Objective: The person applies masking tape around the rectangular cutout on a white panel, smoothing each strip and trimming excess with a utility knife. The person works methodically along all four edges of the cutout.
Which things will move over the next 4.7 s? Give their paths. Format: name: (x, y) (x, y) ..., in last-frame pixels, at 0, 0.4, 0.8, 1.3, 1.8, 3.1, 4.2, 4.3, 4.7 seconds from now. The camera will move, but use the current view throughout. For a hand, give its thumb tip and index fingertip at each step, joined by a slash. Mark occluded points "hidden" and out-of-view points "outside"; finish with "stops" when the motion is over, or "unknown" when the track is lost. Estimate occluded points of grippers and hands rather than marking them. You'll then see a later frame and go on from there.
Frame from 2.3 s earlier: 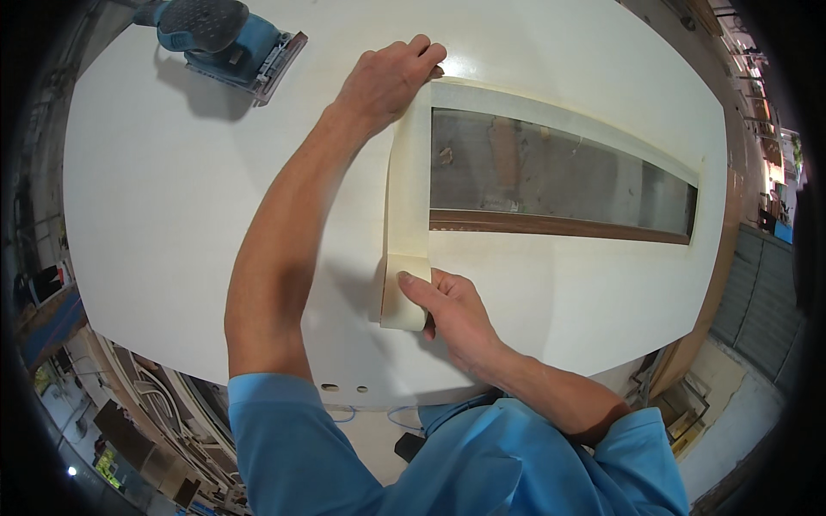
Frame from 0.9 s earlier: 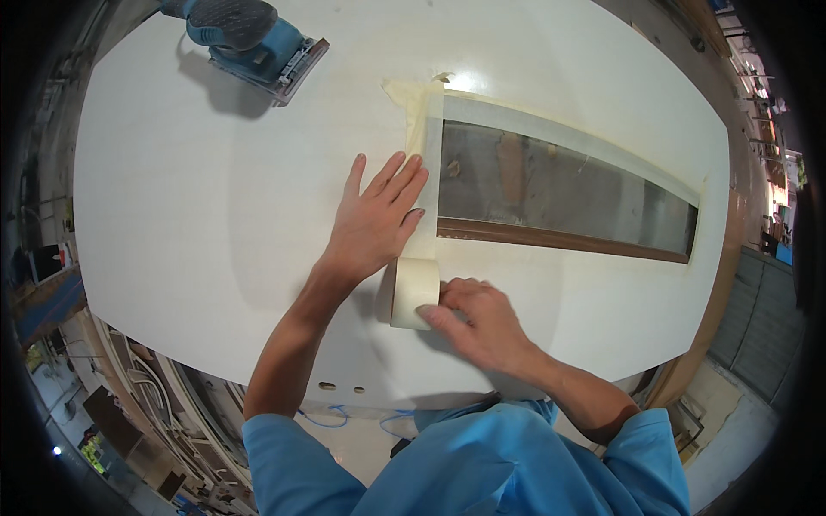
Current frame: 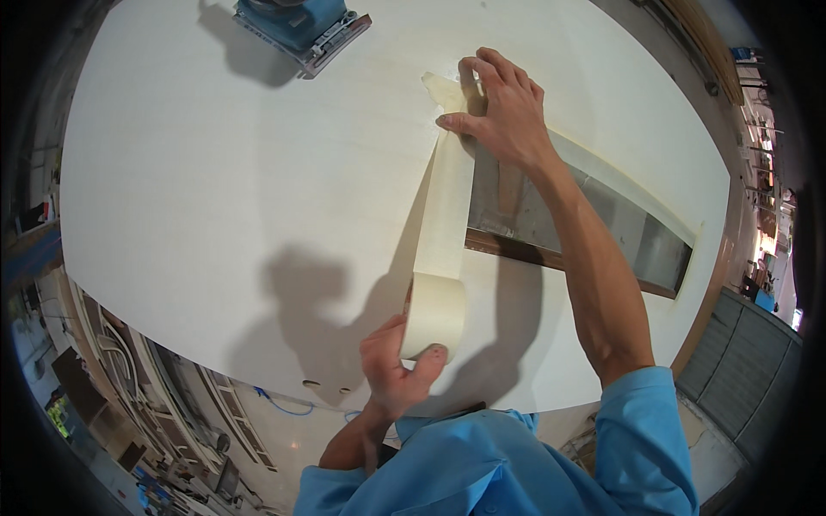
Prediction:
nearly empty masking tape roll: (434, 317) (432, 327) (426, 315) (422, 311) (421, 307) (435, 306) (410, 298) stops
left hand: (436, 345)/(436, 332) (427, 344)/(438, 344) (422, 311)/(434, 316) (420, 300)/(434, 311) (421, 292)/(429, 291) (431, 245)/(429, 239) (438, 249)/(435, 245) stops
right hand: (444, 122)/(471, 64) (448, 111)/(470, 63) (449, 112)/(472, 65) (444, 182)/(448, 142) (469, 234)/(446, 197) (454, 269)/(450, 278) (442, 270)/(429, 270) stops

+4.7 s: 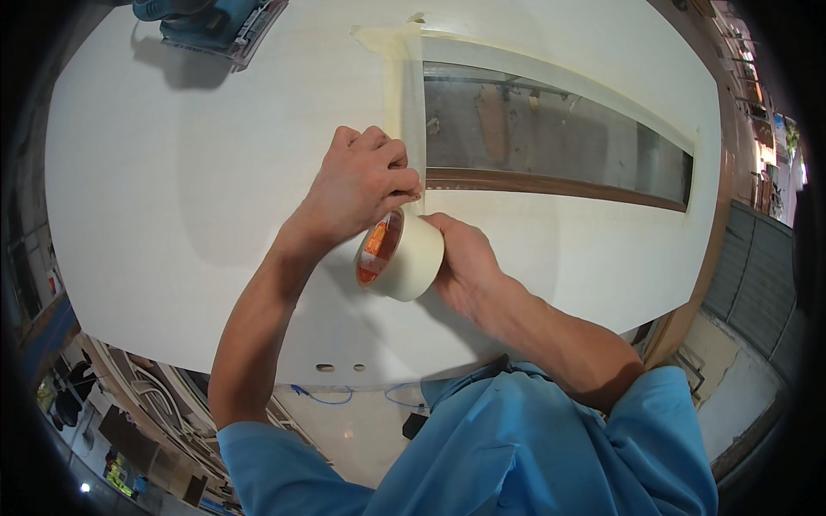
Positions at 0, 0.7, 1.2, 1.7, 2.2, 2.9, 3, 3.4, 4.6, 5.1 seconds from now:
nearly empty masking tape roll: (400, 254) (365, 264) (359, 381) (487, 326) (520, 262) (561, 272) (566, 261) (555, 267) (605, 221) (571, 228)
loose strip of masking tape: hidden hidden hidden hidden hidden hidden hidden hidden (458, 285) (481, 319)
left hand: (409, 198)/(409, 195) (410, 200)/(407, 195) (404, 205)/(404, 193) (414, 247)/(416, 219) (528, 309)/(514, 279) (558, 325)/(550, 327) (558, 310)/(546, 310) (556, 306)/(552, 305) (352, 286)/(344, 277) (422, 317)/(405, 303)
right hand: (419, 222)/(410, 224) (399, 247)/(379, 247) (373, 338)/(365, 341) (510, 337)/(500, 320) (532, 322)/(539, 253) (565, 289)/(577, 284) (570, 288)/(579, 279) (574, 301)/(573, 285) (639, 249)/(640, 247) (606, 280)/(603, 269)

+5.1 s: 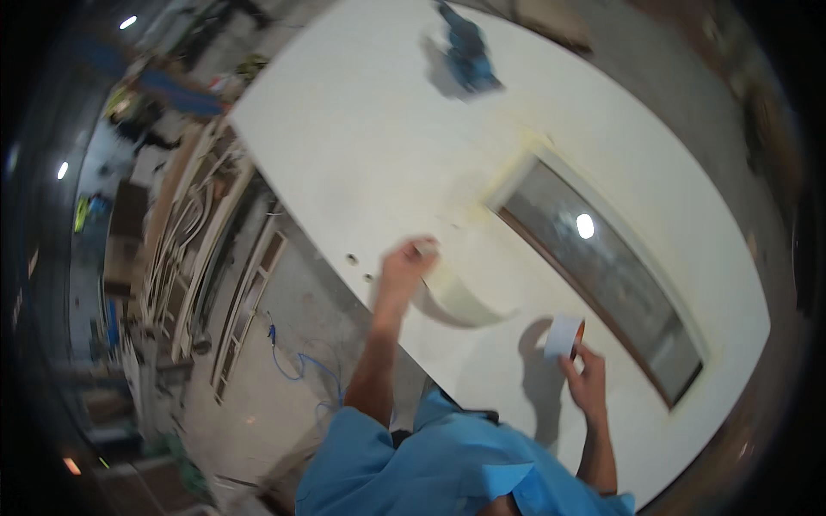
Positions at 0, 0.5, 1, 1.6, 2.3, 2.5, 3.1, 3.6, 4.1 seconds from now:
nearly empty masking tape roll: (564, 338) (522, 448) (500, 510) outside outside outside hidden hidden hidden
left hand: (434, 253)/(432, 243) (413, 425)/(400, 411) (495, 496)/(501, 486) outside outside outside outside unknown
right hand: (559, 358)/(562, 353) (530, 466)/(532, 457) outside outside outside outside outside outside outside

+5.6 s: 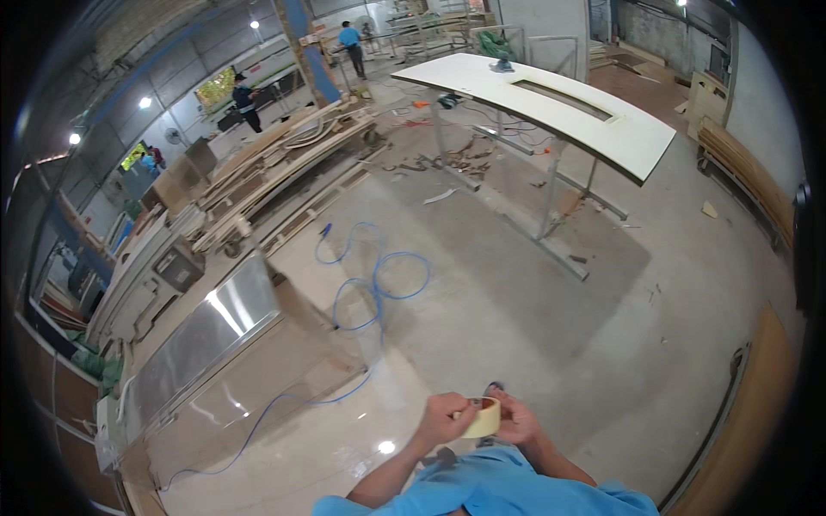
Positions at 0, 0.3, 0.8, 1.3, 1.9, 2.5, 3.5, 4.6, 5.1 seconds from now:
full yellow masking tape roll: (479, 417) (505, 261) (520, 127) (522, 83) (535, 74) (525, 72) (560, 85) stops
left hand: (473, 407)/(461, 415) (495, 248)/(488, 259) (524, 134)/(522, 128) (524, 94)/(525, 86) (521, 64)/(525, 69) (503, 67)/(505, 71) (504, 76)/(505, 81) (506, 79)/(506, 77) (518, 88)/(518, 84)
right hand: (500, 393)/(492, 398) (510, 256)/(510, 257) (526, 131)/(527, 123) (528, 86)/(526, 80) (534, 77)/(539, 78) (525, 72)/(528, 73) (555, 85)/(564, 87) stops

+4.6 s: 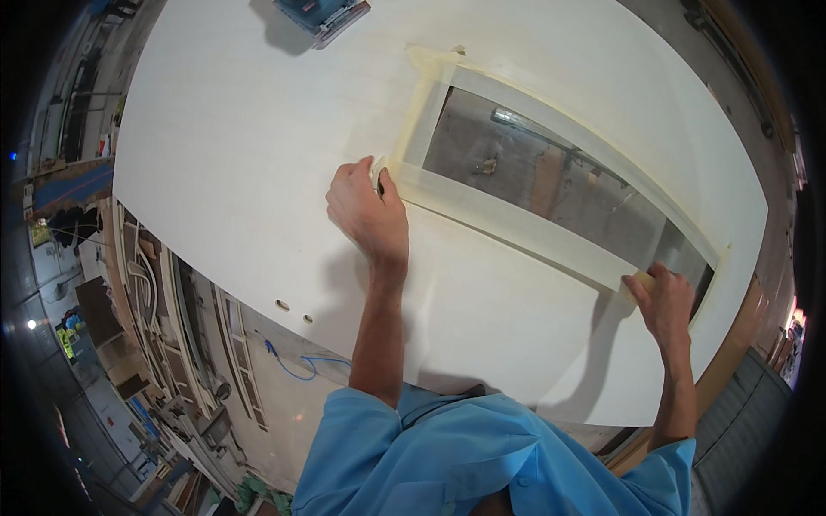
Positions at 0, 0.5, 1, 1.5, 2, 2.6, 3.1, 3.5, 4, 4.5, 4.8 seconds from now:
full yellow masking tape roll: (640, 286) (637, 286) (642, 291) (641, 297) (679, 307) (657, 326) (633, 313) (630, 308) (629, 308) (654, 334) (663, 352)
left hand: (379, 173)/(371, 164) (449, 206)/(444, 180) (526, 244)/(512, 203) (579, 286)/(576, 243) (560, 273)/(567, 244) (431, 228)/(400, 218) (383, 178)/(373, 180) (378, 179)/(365, 177) (492, 228)/(480, 197) (508, 242)/(498, 206) (488, 235)/(470, 206)
right hand: (630, 278)/(650, 282) (633, 272)/(647, 279) (640, 279)/(647, 271) (664, 309)/(652, 297) (714, 288)/(699, 291) (679, 330)/(668, 331) (645, 316)/(641, 312) (641, 312)/(638, 309) (638, 309)/(637, 304) (667, 346)/(667, 340) (674, 371)/(677, 361)

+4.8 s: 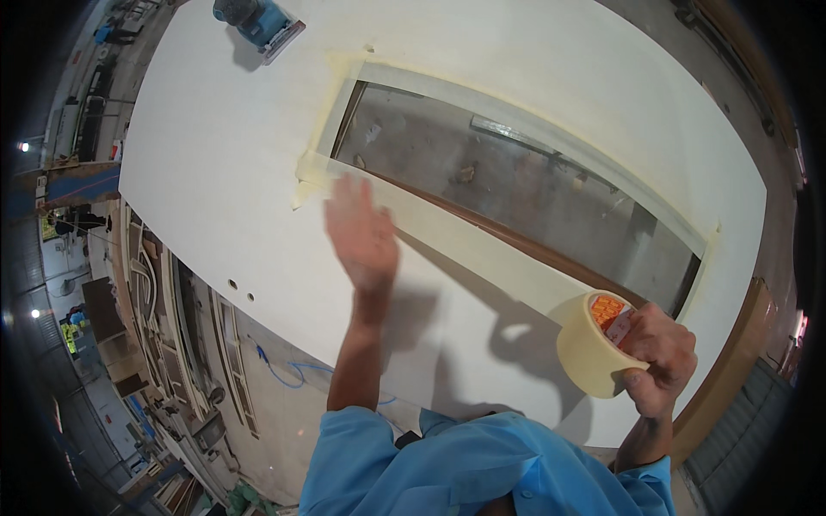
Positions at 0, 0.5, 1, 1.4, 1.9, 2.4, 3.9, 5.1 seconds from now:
full yellow masking tape roll: (601, 343) (608, 318) (584, 296) (579, 290) (579, 290) (578, 290) (586, 290) (587, 294)
left hand: (392, 211)/(364, 179) (301, 157)/(298, 162) (307, 160)/(294, 155) (331, 175)/(328, 169) (308, 175)/(304, 162) (350, 201)/(348, 186) (421, 230)/(416, 210) (508, 274)/(511, 249)
right hand: (619, 370)/(627, 357) (624, 337)/(632, 329) (592, 300)/(595, 298) (583, 292)/(588, 284) (584, 291)/(594, 291) (581, 296)/(590, 290) (593, 305)/(605, 293) (593, 314)/(604, 297)

